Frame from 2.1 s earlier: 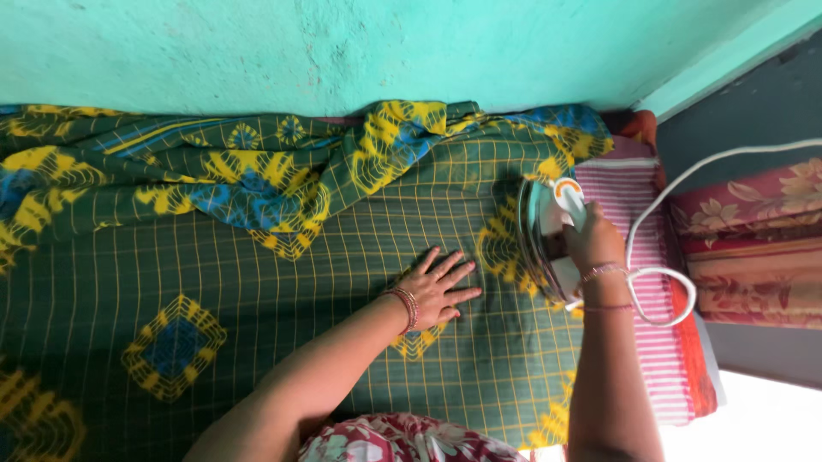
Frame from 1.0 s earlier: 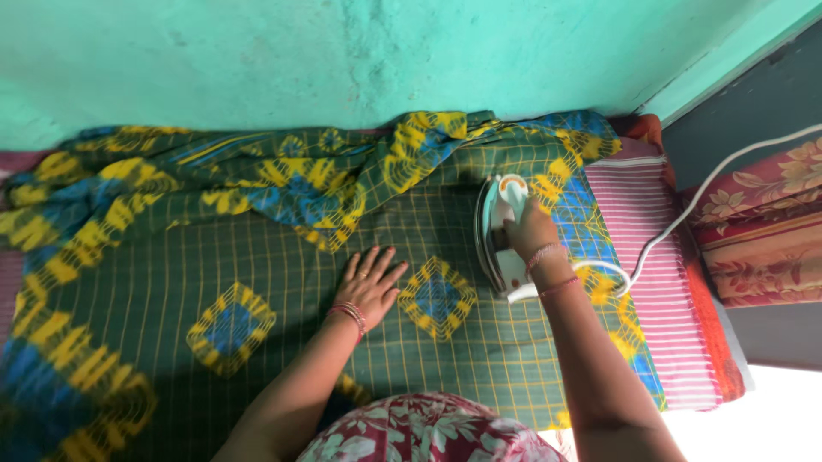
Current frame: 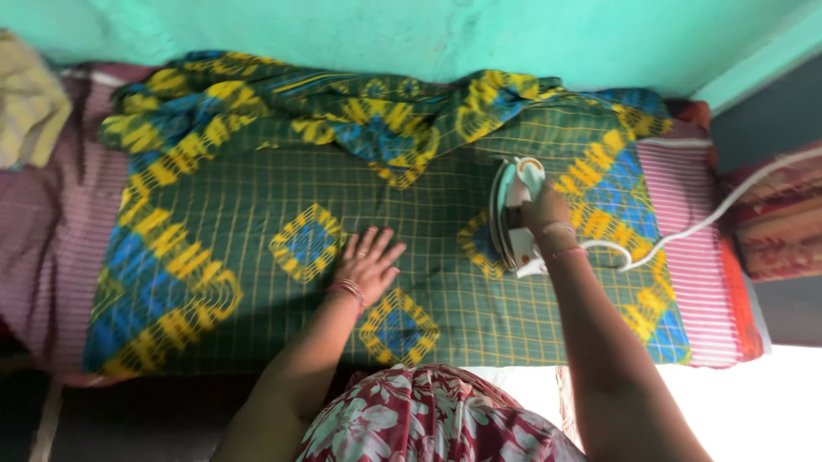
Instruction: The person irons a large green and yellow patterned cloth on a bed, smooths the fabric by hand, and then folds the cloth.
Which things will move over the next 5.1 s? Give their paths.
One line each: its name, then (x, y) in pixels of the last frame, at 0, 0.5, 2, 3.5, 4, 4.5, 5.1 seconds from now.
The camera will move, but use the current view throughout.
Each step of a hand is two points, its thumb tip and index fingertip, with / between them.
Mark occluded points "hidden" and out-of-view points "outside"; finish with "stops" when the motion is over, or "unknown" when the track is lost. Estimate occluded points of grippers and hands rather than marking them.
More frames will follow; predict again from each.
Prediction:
white electric iron: (519, 217) (492, 306) (428, 204) (599, 331) (676, 222) (699, 188) (740, 249)
left hand: (395, 266)/(401, 240) (212, 291)/(192, 269) (195, 275)/(179, 252) (395, 291)/(395, 263) stops
right hand: (529, 201)/(543, 183) (497, 299)/(512, 284) (425, 188)/(436, 170) (622, 331)/(630, 308) (711, 208)/(722, 194) (714, 173)/(729, 169) (731, 260)/(753, 255)

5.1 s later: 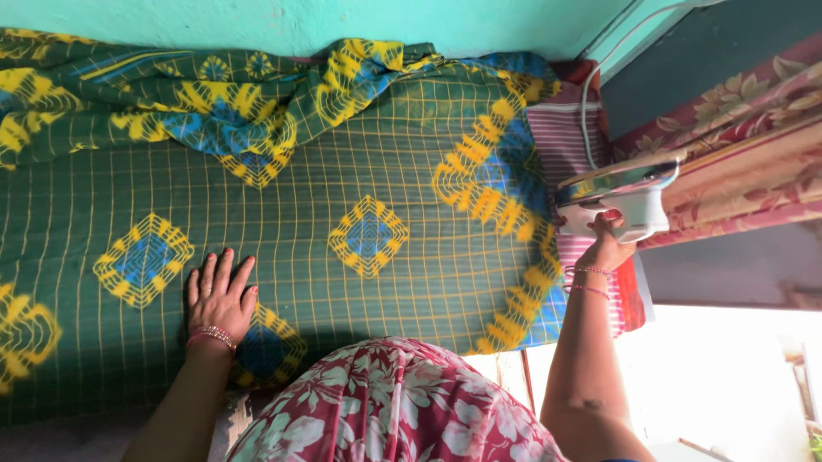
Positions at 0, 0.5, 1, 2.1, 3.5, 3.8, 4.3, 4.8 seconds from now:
green and yellow patterned cloth: (263, 218) (263, 218) (261, 235) (249, 240) (248, 231) (243, 235) (251, 244) (256, 257)
left hand: (255, 288)/(250, 258) (253, 292)/(247, 263) (3, 385)/outside outside outside outside outside outside
right hand: (601, 215)/(621, 208) (578, 238)/(597, 234) (539, 263)/(553, 267) (565, 360)/(569, 358) (536, 300)/(545, 299) (536, 305)/(541, 304) (564, 305)/(564, 306) (444, 262)/(449, 245)

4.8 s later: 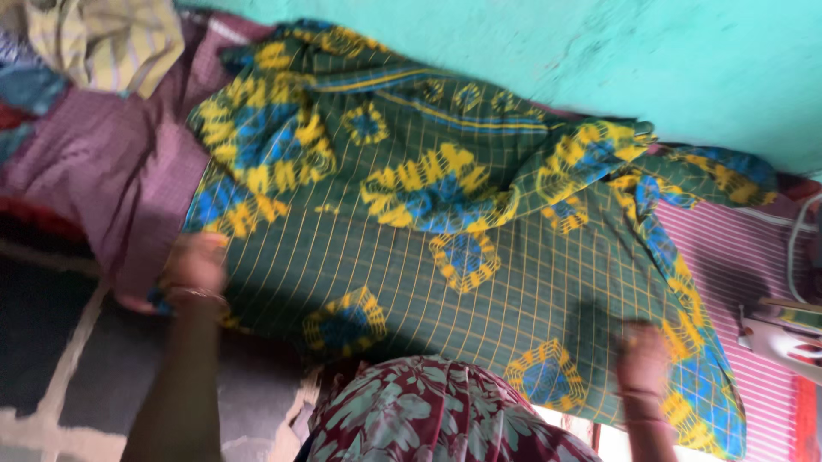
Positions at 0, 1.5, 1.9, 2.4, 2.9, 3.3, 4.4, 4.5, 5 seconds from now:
green and yellow patterned cloth: (443, 257) (412, 200) (422, 202) (446, 233) (430, 225) (422, 226) (457, 227) (460, 227) (440, 220)
left hand: (245, 254)/(236, 240) (294, 124)/(281, 105) (270, 90)/(255, 63) (220, 39)/(202, 10) (230, 87)/(206, 94) (249, 62)/(227, 66) (191, 230)/(186, 235) (183, 235)/(175, 246) (426, 301)/(427, 263)
right hand: (620, 330)/(632, 316) (641, 171)/(645, 170) (729, 146)/(744, 134) (628, 220)/(658, 194) (577, 275)/(585, 251) (572, 267)/(578, 244) (585, 276)/(589, 254) (587, 276)/(592, 255) (426, 304)/(431, 264)

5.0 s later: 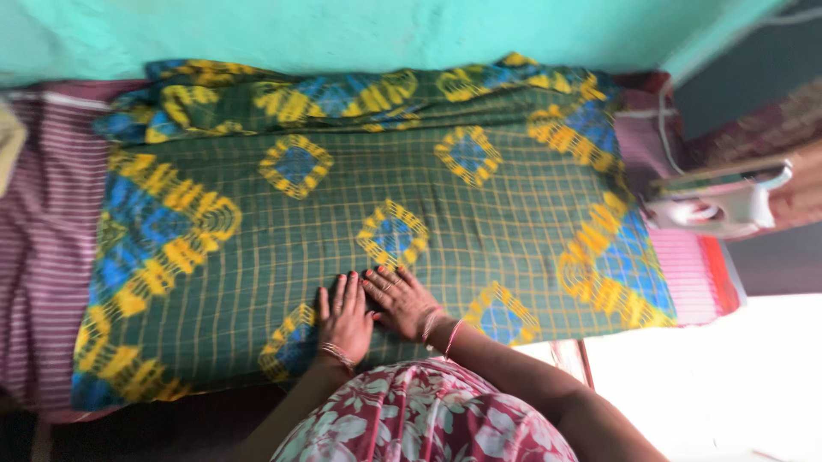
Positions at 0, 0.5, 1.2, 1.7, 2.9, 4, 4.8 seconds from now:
white electric iron: (717, 201) (717, 201) (717, 201) (717, 201) (730, 197) (643, 147) (652, 215)
left hand: (375, 313)/(364, 278) (229, 331)/(200, 319) (384, 286)/(369, 259) (378, 293)/(364, 268) (377, 291)/(364, 266) (377, 294)/(363, 272) (367, 303)/(354, 278)
right hand: (378, 315)/(369, 276) (635, 294)/(656, 280) (618, 246)/(632, 221) (590, 127)/(609, 109) (734, 219)/(757, 209) (646, 123)/(673, 117) (658, 130)/(659, 140)

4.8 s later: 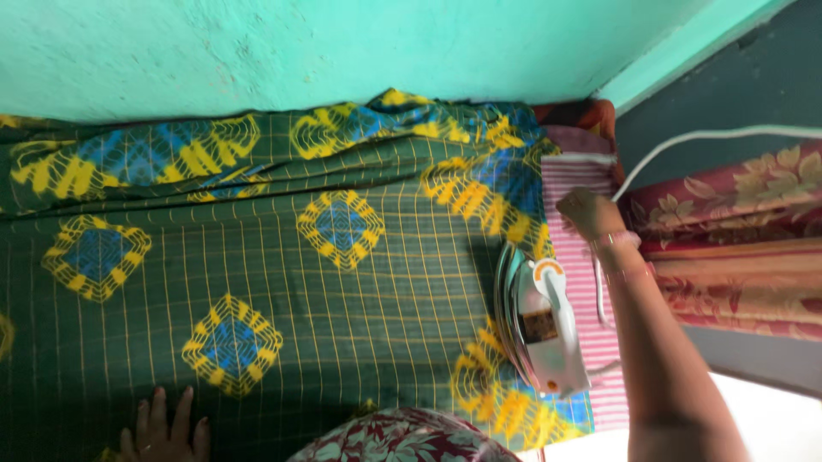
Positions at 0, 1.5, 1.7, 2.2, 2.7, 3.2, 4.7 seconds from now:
white electric iron: (541, 320) (541, 320) (534, 317) (542, 203) (580, 377) (559, 296) (512, 301)
left hand: (202, 421)/(186, 391) (203, 425)/(186, 394) (208, 421)/(191, 391) (257, 374)/(247, 350) (371, 270)/(378, 239) (372, 266)/(379, 237) (413, 461)/(443, 437)
right hand: (564, 201)/(567, 210) (567, 344)/(579, 298) (546, 329)/(538, 293) (557, 198)/(549, 173) (599, 398)/(587, 368) (564, 300)/(565, 284) (511, 303)/(524, 265)

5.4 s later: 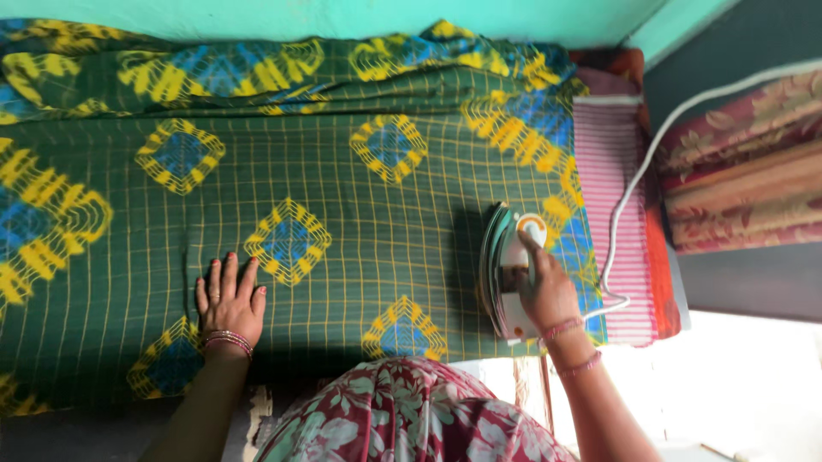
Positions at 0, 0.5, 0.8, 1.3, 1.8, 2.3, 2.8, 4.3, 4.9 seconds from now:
white electric iron: (516, 273) (499, 143) (486, 178) (487, 155) (476, 134) (464, 156) (459, 112) (571, 246) (547, 204)
left hand: (262, 289)/(252, 258) (264, 287)/(254, 259) (299, 221)/(289, 200) (441, 108)/(445, 86) (429, 103)/(439, 75) (410, 102)/(415, 75) (408, 99)/(415, 74) (414, 107)/(417, 80) (424, 312)/(443, 286)
right hand: (520, 273)/(524, 232) (496, 127)/(505, 87) (485, 169)/(492, 131) (487, 147)/(499, 110) (478, 126)/(480, 91) (464, 153)/(466, 114) (461, 102)/(462, 63) (588, 245)/(612, 229) (553, 196)/(579, 177)

